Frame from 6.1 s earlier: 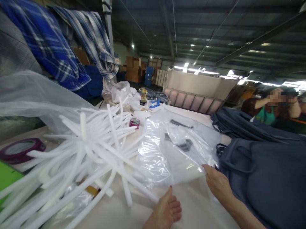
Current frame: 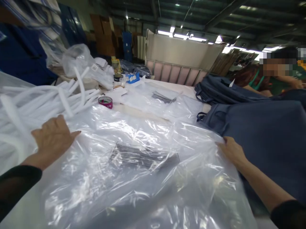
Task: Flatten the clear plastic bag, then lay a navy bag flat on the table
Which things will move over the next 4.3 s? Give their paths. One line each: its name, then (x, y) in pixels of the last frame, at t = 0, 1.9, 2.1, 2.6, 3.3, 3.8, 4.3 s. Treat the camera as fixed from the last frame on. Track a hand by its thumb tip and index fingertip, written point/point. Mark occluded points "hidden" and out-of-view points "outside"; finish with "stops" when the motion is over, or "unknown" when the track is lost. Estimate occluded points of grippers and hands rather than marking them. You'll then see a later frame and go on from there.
left hand: (80, 124)/(61, 118) (127, 181)/(130, 165) (127, 181)/(130, 164) (128, 183)/(130, 163) outside outside unknown
right hand: (217, 141)/(222, 139) (262, 195)/(263, 178) (191, 182)/(189, 167) (191, 209)/(187, 189) outside outside unknown

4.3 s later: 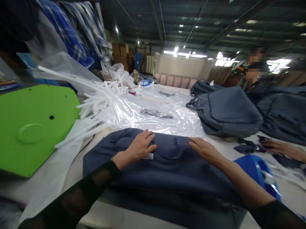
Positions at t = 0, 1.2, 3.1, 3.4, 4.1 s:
navy duffel bag with hang tag: (160, 170) (152, 172) hidden (161, 180) hidden
left hand: (155, 148)/(155, 137) (161, 204)/(162, 204) (102, 196)/(104, 191) (162, 205)/(177, 195) unknown
right hand: (190, 144)/(187, 139) outside/(217, 213) unknown

